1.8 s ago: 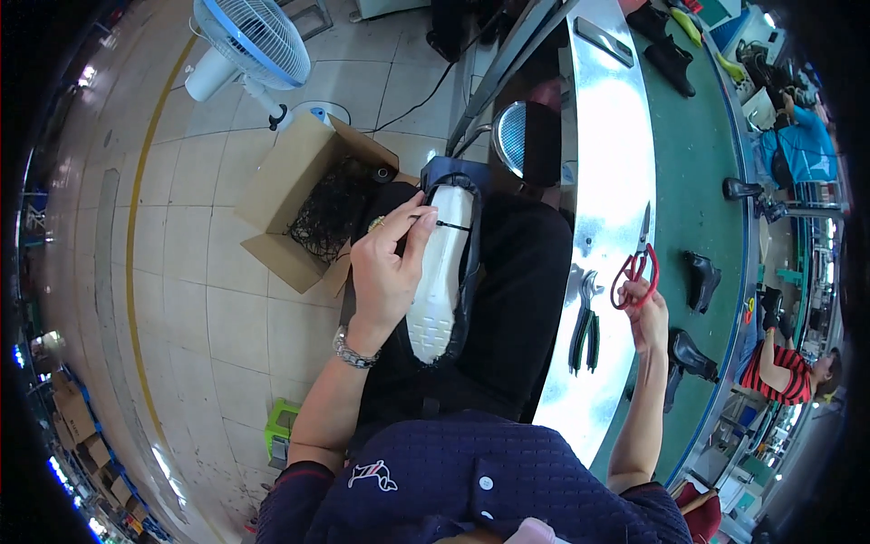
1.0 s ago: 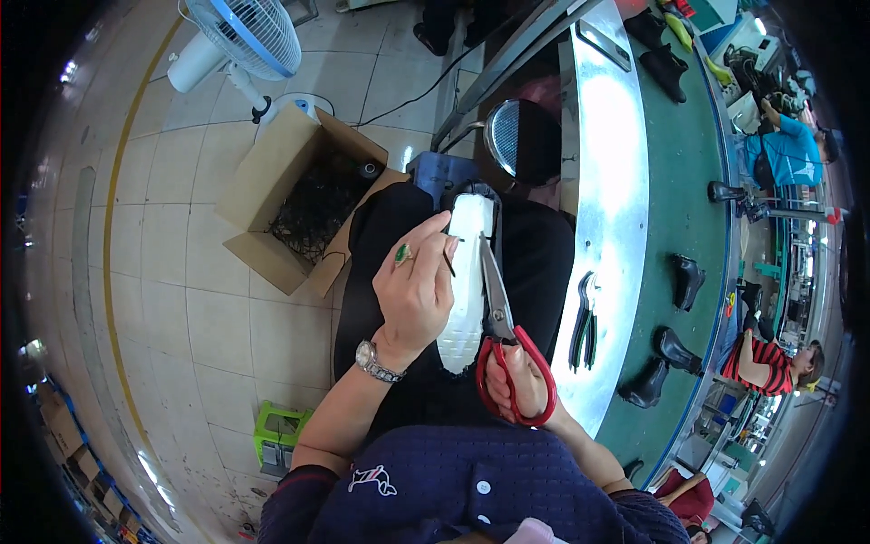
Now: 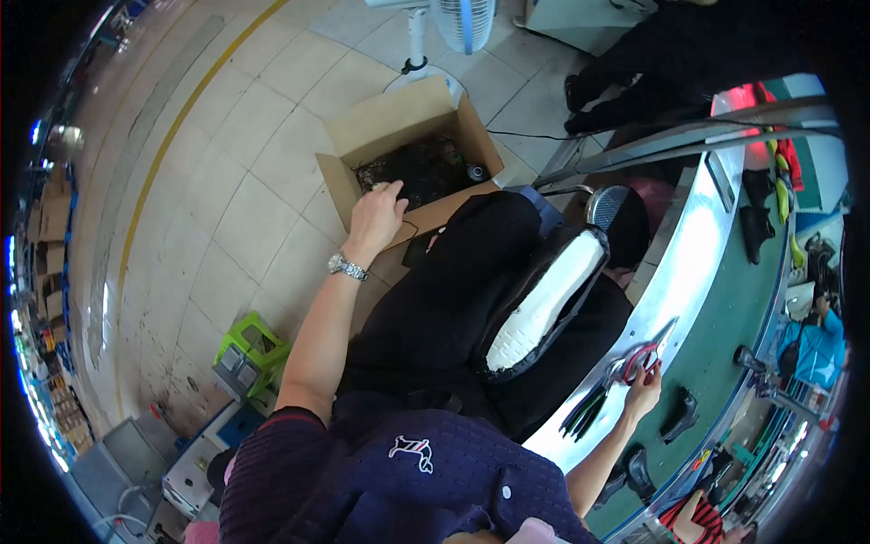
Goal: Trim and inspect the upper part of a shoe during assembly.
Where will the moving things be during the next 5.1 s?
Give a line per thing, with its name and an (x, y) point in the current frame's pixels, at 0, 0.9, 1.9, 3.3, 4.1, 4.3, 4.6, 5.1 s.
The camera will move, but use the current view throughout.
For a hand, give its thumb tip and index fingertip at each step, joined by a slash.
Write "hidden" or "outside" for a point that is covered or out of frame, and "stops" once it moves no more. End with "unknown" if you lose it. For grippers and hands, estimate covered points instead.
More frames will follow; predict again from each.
black ankle boot with white insole: (544, 302) (566, 325) (619, 290) (597, 281) (604, 284) stops
green-handled lasting pliers: (591, 401) hidden (617, 370) (642, 342) (689, 314) (653, 328) (664, 322) (647, 312)
left hand: (397, 201)/(393, 183) (417, 260)/(416, 248) (514, 218)/(512, 189) (597, 302)/(634, 263) (607, 305)/(630, 282) stops
right hand: (640, 366)/(653, 361) (526, 345)/(603, 315) (630, 356)/(657, 343) (633, 348)/(647, 310) (668, 325)/(692, 297) (648, 327)/(669, 299) (659, 323)/(679, 293) (644, 324)/(672, 288)

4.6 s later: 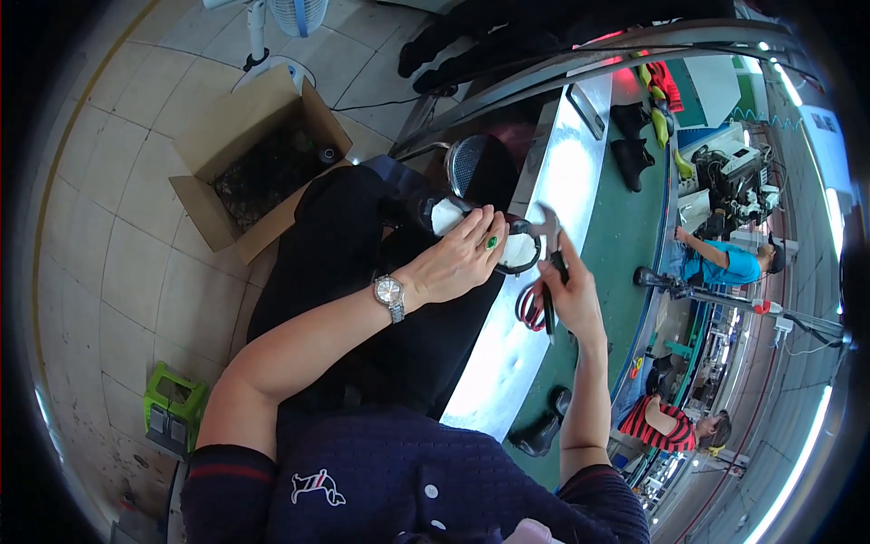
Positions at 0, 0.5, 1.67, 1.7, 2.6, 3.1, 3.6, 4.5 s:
black ankle boot with white insole: (476, 234) (479, 233) (480, 230) (482, 231) (400, 252) (420, 269) (423, 274) (412, 268)
green-handled lasting pliers: (552, 258) (532, 252) (525, 225) (506, 236) (480, 302) (425, 293) (432, 308) (480, 212)
left hand: (486, 251)/(503, 224) (487, 250)/(499, 229) (449, 226)/(466, 190) (447, 232)/(464, 194) (386, 252)/(361, 238) (388, 292)/(369, 299) (395, 261)/(405, 235) (417, 257)/(410, 211)
right hand: (545, 260)/(561, 227) (530, 265)/(551, 223) (503, 255)/(535, 203) (495, 255)/(524, 203) (469, 317)/(477, 269) (447, 328)/(421, 269) (453, 336)/(423, 286) (460, 238)/(456, 169)

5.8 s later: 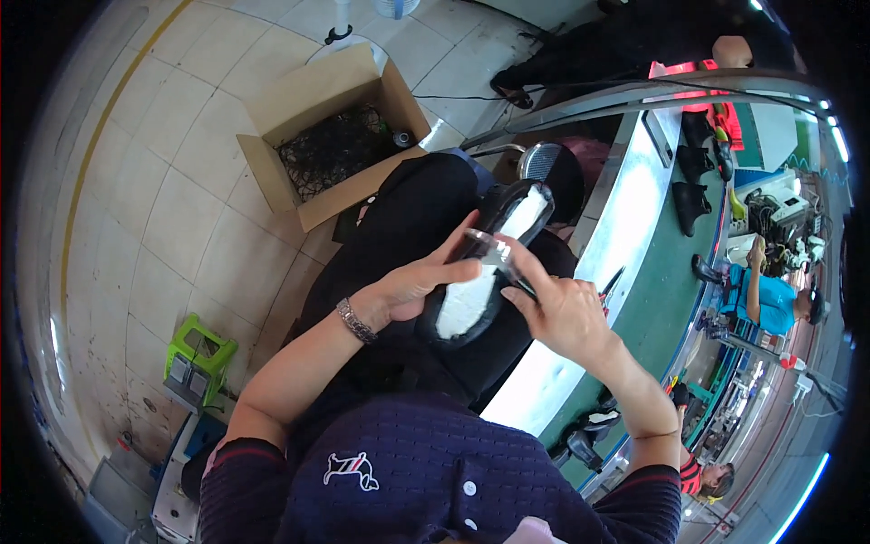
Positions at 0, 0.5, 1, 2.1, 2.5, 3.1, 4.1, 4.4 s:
black ankle boot with white insole: (489, 258) (491, 263) (497, 258) (507, 266) (485, 252) (482, 255) (489, 255) (480, 256)
green-handled lasting pliers: (506, 264) (485, 307) (530, 305) (529, 269) (490, 302) (506, 301) (447, 319) (448, 297)
left hand: (473, 267)/(475, 221) (453, 251)/(477, 235) (494, 270)/(493, 216) (500, 296)/(505, 219) (436, 242)/(471, 224) (466, 276)/(472, 228) (462, 331)/(469, 227) (453, 332)/(464, 231)
right hand: (517, 296)/(512, 235) (544, 315)/(473, 300) (555, 307)/(526, 263) (530, 290)/(536, 236) (549, 319)/(480, 296) (518, 325)/(505, 256) (483, 338)/(453, 286) (492, 326)/(460, 271)

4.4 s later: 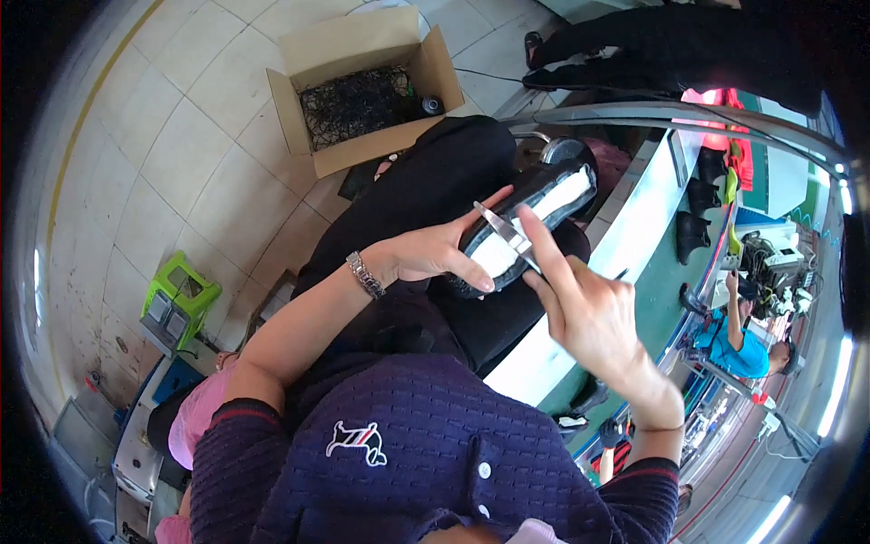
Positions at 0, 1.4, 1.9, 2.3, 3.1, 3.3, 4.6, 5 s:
black ankle boot with white insole: (527, 222) (446, 252) (432, 281) (427, 272) (441, 217) (457, 220) (597, 378) (597, 378)
green-handled lasting pliers: (517, 245) (528, 345) (506, 365) (498, 347) (529, 371) stops
left hand: (490, 291)/(511, 196) (466, 325)/(503, 207) (527, 278)/(512, 248) (498, 222)/(504, 248) (554, 201)/(560, 253) (543, 204)/(548, 241) (542, 118)/(561, 140) (707, 138)/(691, 216)
right hand: (536, 288)/(528, 224) (520, 345)/(509, 335) (502, 343)/(484, 373) (491, 351)/(483, 359) (495, 355)/(520, 301) (498, 349)/(516, 305) (602, 278)/(604, 273) (623, 212)/(629, 208)

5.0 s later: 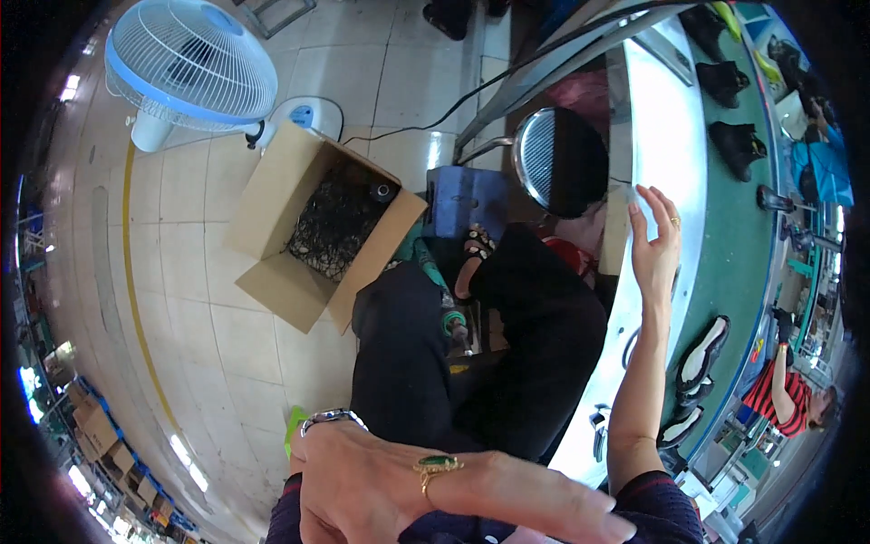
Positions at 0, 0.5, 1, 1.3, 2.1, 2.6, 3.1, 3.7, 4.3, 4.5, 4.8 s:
black thermos bottle: (377, 197) (377, 197) hidden hidden (341, 222) (347, 500) (625, 536) (637, 515) outside outside (636, 506)
black thermos lid with silver ring: (382, 190) (382, 190) hidden hidden (290, 231) (225, 406) (664, 398) (706, 447) (722, 495) (726, 500) (701, 512)
left hand: (442, 542)/(570, 516) (378, 197)/(375, 185) (394, 208)/(402, 200) (388, 212)/(392, 204) (303, 246)/(305, 209) (269, 470)/(263, 418) outside (622, 435)/(685, 453) (655, 456)/(707, 496) (655, 455)/(711, 495) (629, 475)/(695, 442)
right hand: (634, 206)/(641, 189) (605, 219)/(618, 191) (607, 232)/(620, 209) (603, 237)/(613, 205) outside outside (556, 514)/(684, 449) (672, 504)/(737, 446) outside/(752, 514) outside/(747, 531) outside

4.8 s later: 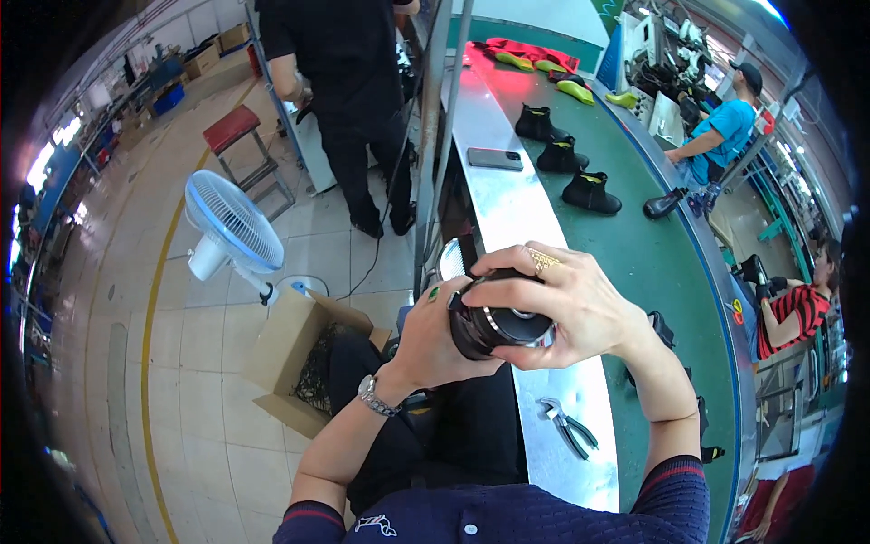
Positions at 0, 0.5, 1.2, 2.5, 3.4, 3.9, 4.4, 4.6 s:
black thermos bottle: (455, 324) (476, 304) (513, 301) (530, 290) (605, 289) (657, 266) (710, 263) (716, 241)
black thermos lid with silver ring: (514, 307) (540, 285) (618, 282) (579, 360) hidden hidden hidden hidden
left hand: (494, 355)/(472, 283) (495, 328)/(475, 268) (511, 348)/(528, 275) (543, 337)/(551, 254) (593, 303)/(619, 216) (663, 261)/(686, 208) (693, 286)/(785, 188) (690, 278)/(791, 186)
right hand: (506, 345)/(484, 285) (513, 347)/(502, 243) (611, 331)/(621, 273) (589, 361)/(594, 343) (568, 364)/(575, 344) (564, 358)/(572, 336) stops

